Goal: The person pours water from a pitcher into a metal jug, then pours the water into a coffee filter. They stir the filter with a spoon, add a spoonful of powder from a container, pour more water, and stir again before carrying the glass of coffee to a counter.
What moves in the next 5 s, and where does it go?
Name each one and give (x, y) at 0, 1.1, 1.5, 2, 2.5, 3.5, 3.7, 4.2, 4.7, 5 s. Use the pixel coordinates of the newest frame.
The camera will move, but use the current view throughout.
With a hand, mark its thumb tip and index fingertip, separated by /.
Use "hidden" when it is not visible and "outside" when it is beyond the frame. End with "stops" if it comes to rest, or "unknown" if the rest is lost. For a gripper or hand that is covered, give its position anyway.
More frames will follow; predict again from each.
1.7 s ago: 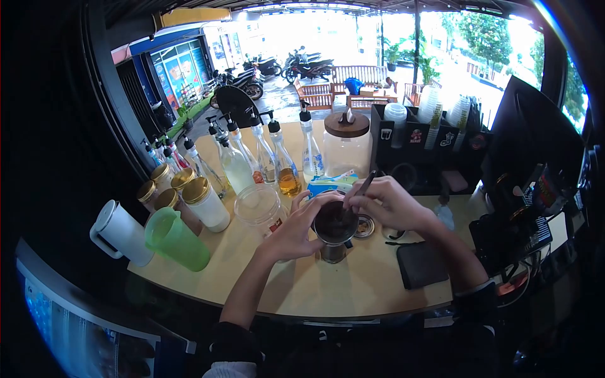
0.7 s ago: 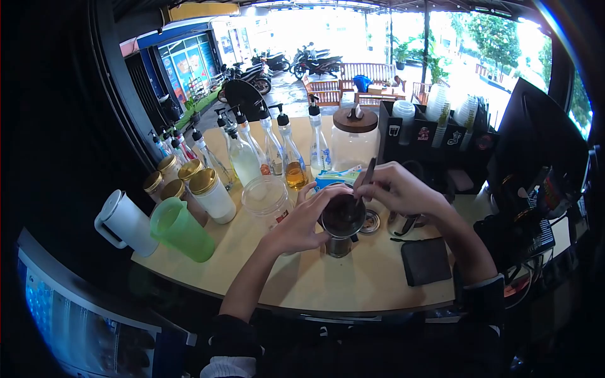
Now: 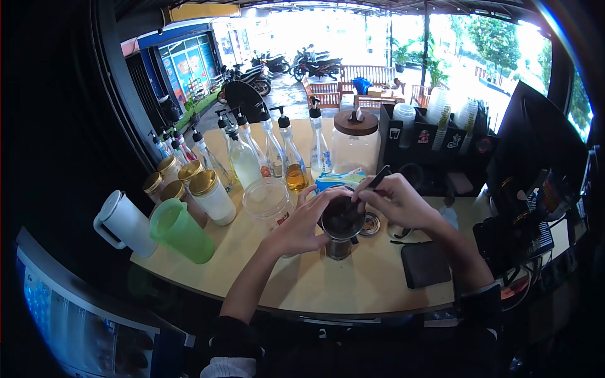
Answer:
metal spoon: (366, 191) (369, 190) (374, 186) (366, 190) (351, 194) (369, 191) (361, 196) (331, 193) (321, 195) (310, 197)
small metal jug with handle: (401, 228) (401, 228) (401, 228) (401, 228) (401, 228) (401, 228) (401, 228) (401, 228) (405, 219) (403, 204)
left hand: (336, 235)/(347, 190) (334, 233)/(346, 190) (338, 234)/(349, 190) (338, 237)/(349, 191) (336, 235)/(346, 191) (346, 234)/(331, 184) (342, 223)/(332, 184) (337, 197)/(338, 191) (330, 196)/(332, 186) (319, 197)/(323, 188)
right hand: (362, 192)/(355, 194) (364, 193)/(358, 198) (368, 192)/(363, 199) (361, 194)/(358, 198) (349, 197)/(348, 194) (370, 183)/(367, 186) (359, 194)/(361, 194) (415, 196)/(416, 189) (423, 213)/(419, 219) (424, 189)/(422, 198)

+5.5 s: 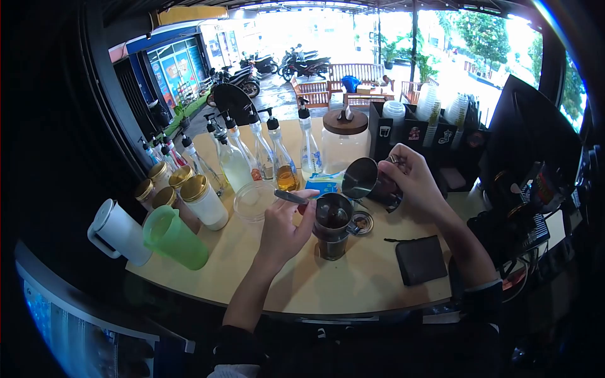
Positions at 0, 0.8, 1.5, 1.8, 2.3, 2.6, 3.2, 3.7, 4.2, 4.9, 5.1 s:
metal spoon: (304, 201) (310, 201) (311, 202) (312, 203) (299, 201) (293, 201) (288, 202) (287, 203) (290, 203) (287, 206) (285, 207)
small metal jug with handle: (372, 183) (360, 182) (362, 185) (361, 188) (354, 182) (357, 180) (355, 183) (354, 178) (370, 180) (351, 184) (349, 189)
left hand: (312, 201)/(314, 191) (317, 199)/(319, 189) (318, 201)/(320, 191) (319, 200)/(320, 190) (307, 200)/(309, 189) (301, 200)/(302, 188) (297, 199)/(298, 188) (296, 201)/(296, 190) (299, 202)/(300, 190) (296, 206)/(298, 193) (295, 206)/(296, 193)
right hand: (381, 160)/(389, 166) (365, 164)/(378, 165) (365, 167)/(377, 165) (361, 170)/(375, 168) (354, 162)/(368, 161) (355, 162)/(371, 158) (353, 164)/(369, 160) (355, 157)/(371, 158) (371, 158)/(389, 158) (348, 166)/(365, 160) (349, 170)/(366, 165)

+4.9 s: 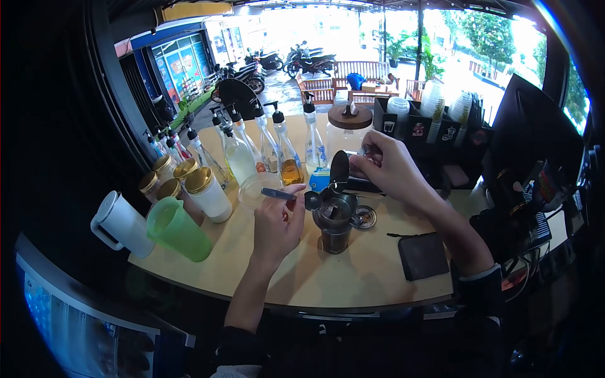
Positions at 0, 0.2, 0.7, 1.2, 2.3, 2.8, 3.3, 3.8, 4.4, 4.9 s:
round metal coffee filter: (336, 211) (336, 211) (336, 211) (336, 211) (336, 211) (335, 201) stops
metal spoon: (291, 197) (290, 197) (298, 196) (308, 202) (366, 195) (353, 213) (363, 194) (360, 181) (361, 174) (373, 175)
small metal jug with handle: (355, 174) (353, 178) (375, 183) (404, 205) (407, 215) stops
left hand: (301, 196)/(302, 183) (300, 197)/(301, 184) (306, 195)/(308, 185) (323, 197)/(324, 186) (343, 215)/(324, 175) (349, 221)/(328, 181) (331, 222)/(334, 173) stops
right hand: (353, 158)/(369, 153) (353, 161)/(370, 157) (378, 167)/(394, 166) (415, 186)/(420, 192) (369, 199)/(369, 189) (357, 216)/(352, 208) (381, 179)/(371, 184) (371, 168)/(361, 173) (367, 160)/(363, 168) (379, 161)/(370, 168)

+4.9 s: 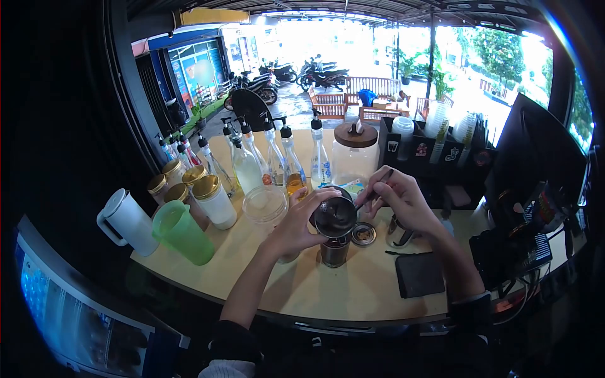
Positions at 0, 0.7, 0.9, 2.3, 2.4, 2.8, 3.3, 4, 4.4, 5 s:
metal spoon: (370, 194) (358, 196) (360, 191) (355, 197) (346, 205) (368, 191) (364, 215) (381, 233) (376, 250) (372, 249)
right hand: (376, 180)/(367, 187) (363, 183)/(357, 193) (361, 180)/(354, 189) (351, 189)/(350, 199) (348, 194)/(347, 203) (379, 176)/(372, 181) (378, 202)/(370, 206) (388, 240)/(386, 236) (378, 260)/(374, 252) (420, 227)/(420, 224)

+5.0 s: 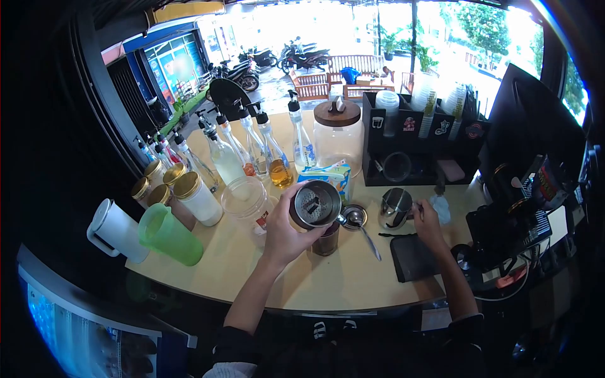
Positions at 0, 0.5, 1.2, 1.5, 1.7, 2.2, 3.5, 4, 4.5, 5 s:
round metal coffee filter: (316, 205) (316, 206) (317, 204) (316, 204) (315, 204) (319, 206) (318, 208) (313, 206) (306, 197) (306, 186)
small metal jug with handle: (396, 208) (391, 194) (336, 165) (326, 167) (323, 167) (324, 169) (327, 178) (334, 187) (379, 187) (401, 207)
left hand: (330, 222)/(304, 181) (329, 223)/(305, 183) (328, 220)/(308, 181) (328, 221)/(308, 181) (328, 221)/(308, 182) (331, 223)/(311, 184) (329, 226)/(309, 183) (323, 220)/(303, 182) (322, 211)/(295, 175) (319, 202)/(293, 166)
right hand: (413, 206)/(414, 203) (413, 184)/(413, 190) (364, 141)/(374, 141) (356, 145)/(371, 141) (354, 146)/(372, 141) (351, 148)/(363, 140) (351, 151)/(363, 143) (355, 158)/(371, 150) (400, 158)/(408, 163) (418, 191)/(422, 197)

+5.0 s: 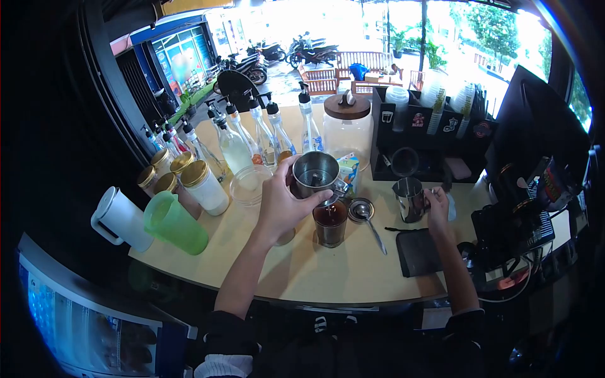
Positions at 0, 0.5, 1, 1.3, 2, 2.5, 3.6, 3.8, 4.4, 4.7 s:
round metal coffee filter: (316, 176) (317, 178) (319, 184) (325, 193) (325, 187) (323, 186) (326, 191) (325, 191) (323, 195) (322, 195)
small metal jug with handle: (409, 199) (408, 202) (408, 202) (407, 203) (375, 178) (359, 182) (364, 174) (363, 172) (356, 167) (355, 163)
left hand: (329, 192)/(304, 155) (330, 192)/(307, 159) (332, 200)/(309, 166) (334, 211)/(310, 171) (333, 203)/(317, 169) (333, 203)/(316, 170) (333, 209)/(315, 172) (331, 209)/(314, 172) (333, 214)/(310, 173) (334, 210)/(309, 173)
right hand: (425, 186)/(429, 193) (426, 197)/(427, 202) (426, 201)/(424, 205) (425, 193)/(426, 202) (391, 159)/(402, 165) (364, 167)/(379, 165) (365, 161)/(382, 157) (364, 158)/(379, 154) (358, 150)/(373, 148) (363, 139)/(373, 143)

